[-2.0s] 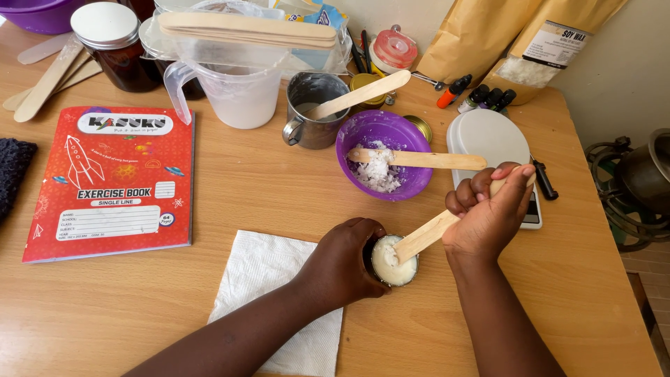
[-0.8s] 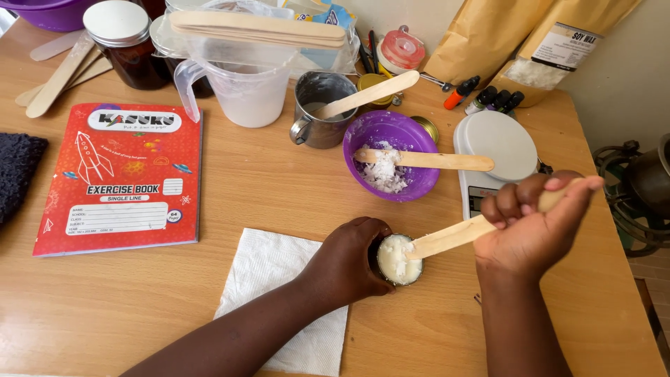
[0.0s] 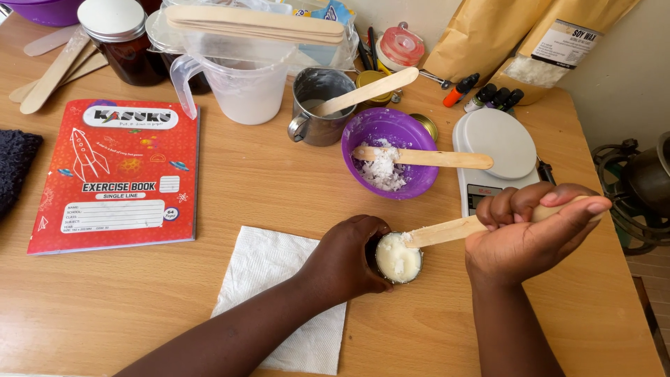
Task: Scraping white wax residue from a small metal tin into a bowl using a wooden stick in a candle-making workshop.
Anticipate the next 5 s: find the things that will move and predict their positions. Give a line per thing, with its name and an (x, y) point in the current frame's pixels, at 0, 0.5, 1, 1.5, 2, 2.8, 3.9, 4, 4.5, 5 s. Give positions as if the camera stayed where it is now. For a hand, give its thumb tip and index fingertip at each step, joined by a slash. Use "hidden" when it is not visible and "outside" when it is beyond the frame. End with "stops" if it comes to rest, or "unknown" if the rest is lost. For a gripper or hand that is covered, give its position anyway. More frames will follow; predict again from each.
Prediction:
wide wooden craft stick: (497, 222) (479, 211) (463, 204) (443, 204) (496, 212) (486, 210) (454, 205) (467, 208) (502, 217) (498, 219)
left hand: (389, 293)/(387, 239) (389, 293)/(388, 243) (386, 295)/(390, 250) (386, 292)/(391, 238) (397, 300)/(392, 229) (392, 289)/(393, 234) (384, 285)/(392, 228) (386, 281)/(394, 223) (381, 270)/(403, 218) (391, 284)/(393, 229)
right hand: (606, 206)/(552, 205) (582, 186)/(531, 192) (548, 168)/(509, 182) (511, 158)/(487, 171) (608, 187)/(550, 195) (584, 188)/(534, 193) (524, 160)/(496, 172) (551, 162)/(515, 181) (610, 196)/(551, 199) (602, 216)/(546, 209)

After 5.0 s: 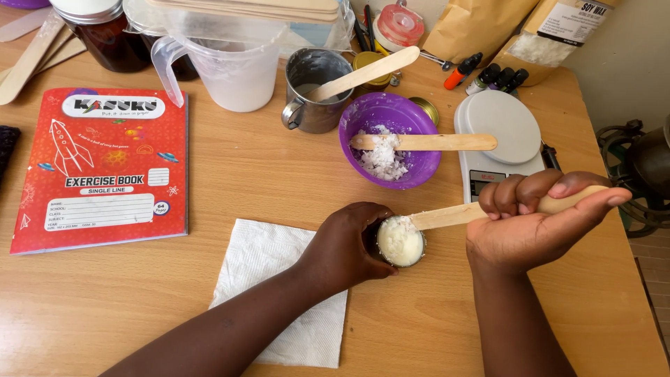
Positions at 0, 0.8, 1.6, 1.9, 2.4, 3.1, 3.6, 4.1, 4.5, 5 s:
wide wooden craft stick: (506, 208) (459, 189) (507, 214) (503, 207) (485, 192) (490, 196) (490, 236) (511, 227) (506, 214) (493, 197)
left hand: (391, 276)/(393, 219) (395, 276)/(396, 217) (393, 275)/(394, 219) (393, 276)/(394, 221) (394, 278)/(396, 225) (387, 264)/(396, 203) (386, 272)/(397, 221) (399, 275)/(395, 218) (395, 275)/(395, 217) (394, 276)/(398, 222)
right hand: (622, 205)/(557, 197) (540, 147)/(504, 161) (623, 228)/(559, 208) (619, 213)/(555, 199) (588, 172)/(532, 179) (596, 165)/(538, 178) (599, 269)/(528, 244) (621, 249)/(550, 224) (617, 229)/(550, 208) (605, 189)/(544, 186)

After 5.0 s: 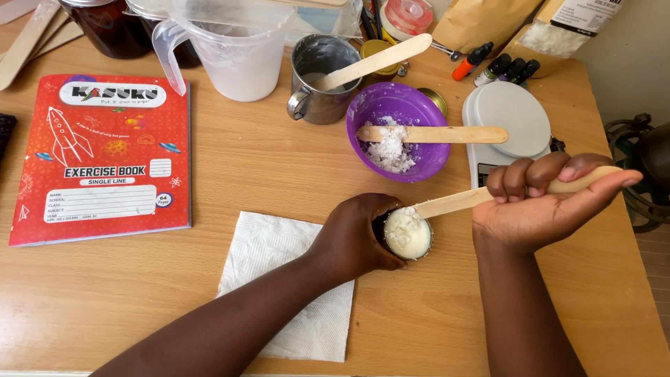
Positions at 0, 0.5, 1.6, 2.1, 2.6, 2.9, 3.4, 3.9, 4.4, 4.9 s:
small metal tin of white wax: (406, 234) (406, 234) (416, 110) (416, 104) (416, 109) (423, 108) (418, 111) (419, 111) (431, 138) (413, 251)
wide wooden craft stick: (510, 192) (477, 183) (532, 145) (485, 166) (510, 174) (516, 172) (507, 183) (515, 194) (539, 157) (487, 161)
left hand: (402, 271)/(407, 216) (403, 271)/(406, 212) (379, 114)/(435, 75) (379, 108)/(429, 75) (389, 99)/(436, 84) (396, 101)/(441, 88) (392, 118)/(429, 81) (395, 102)/(438, 82) (434, 178)/(428, 121) (400, 256)/(406, 200)
right hand: (634, 184)/(563, 181) (571, 149)/(523, 166) (590, 150)/(552, 155) (500, 177)/(499, 179) (541, 176)/(531, 175) (552, 186)/(536, 176) (523, 196)/(519, 189) (518, 207)/(517, 195) (577, 140)/(548, 147) (497, 160)/(508, 144)

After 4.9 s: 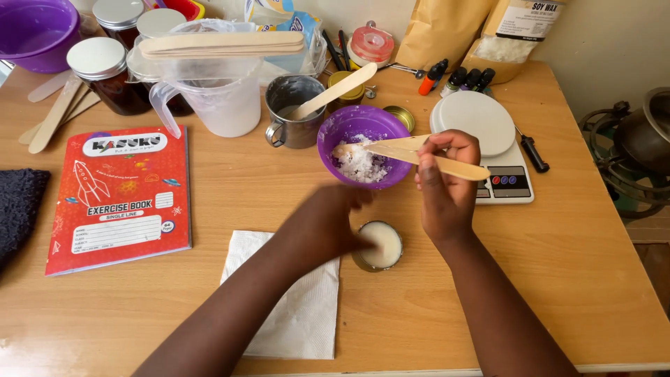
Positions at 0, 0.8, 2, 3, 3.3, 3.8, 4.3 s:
wide wooden craft stick: (424, 159) (296, 144) (304, 152) (302, 149) (294, 139) (302, 163) (302, 168)
wide wooden craft stick: (396, 146) (399, 145) (390, 170) (400, 163) (421, 152) (407, 159) (399, 155)
left hand: (366, 251)/(369, 202) (317, 142)/(316, 142) (316, 146)/(323, 157) (314, 146)/(318, 172) (309, 139)/(315, 140) (316, 147)/(315, 147) (312, 164)/(317, 158)
right hand: (428, 156)/(440, 142) (429, 138)/(437, 143) (412, 188)/(408, 184) (414, 175)/(404, 168) (452, 176)/(450, 154) (430, 184)/(417, 167) (429, 164)/(415, 155)

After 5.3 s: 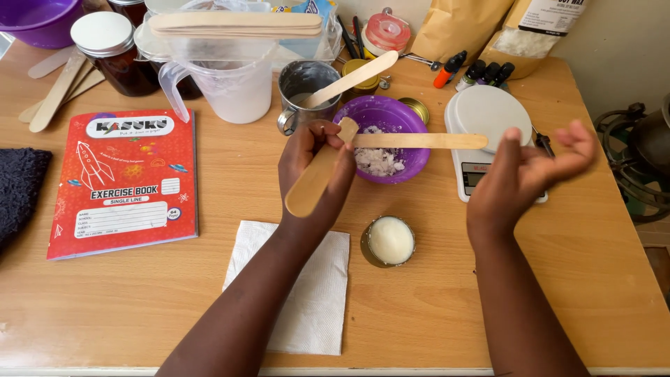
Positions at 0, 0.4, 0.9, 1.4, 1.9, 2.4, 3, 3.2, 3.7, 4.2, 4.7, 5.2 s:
wide wooden craft stick: (322, 165) (411, 195) (503, 179) (479, 197) (474, 205) (475, 197) (467, 194) (464, 192) (456, 191) (454, 193) (493, 197) (476, 202)
left hand: (348, 144)/(339, 134) (422, 208)/(422, 148) (379, 280)/(373, 203) (397, 276)/(391, 216) (397, 273)/(393, 220) (397, 273)/(393, 219) (397, 274)/(393, 220) (397, 275)/(393, 220) (397, 274)/(395, 220) (388, 275)/(392, 213) (389, 263)/(390, 210) (394, 265)/(388, 212)
right hand: (518, 135)/(565, 129) (403, 221)/(405, 206) (541, 151)/(547, 131) (598, 153)/(551, 150) (578, 184)/(521, 182) (584, 158)/(526, 168) (568, 149)/(514, 164) (562, 147)/(508, 165) (551, 140)/(500, 161) (540, 132)/(504, 154) (594, 156)/(561, 175) (578, 179)/(535, 188)

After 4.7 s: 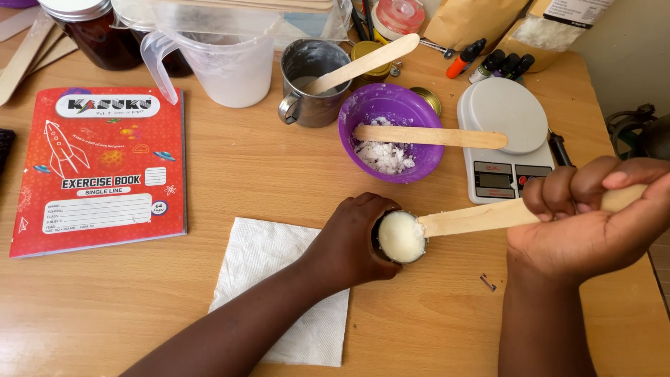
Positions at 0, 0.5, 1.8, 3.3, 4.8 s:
wide wooden craft stick: (529, 212) (516, 219) (505, 203) (468, 189) (519, 223)
right hand: (664, 175)/(615, 193) (659, 206)/(585, 207) (643, 170)/(573, 181) (568, 141)/(523, 163) (649, 240)/(576, 228)

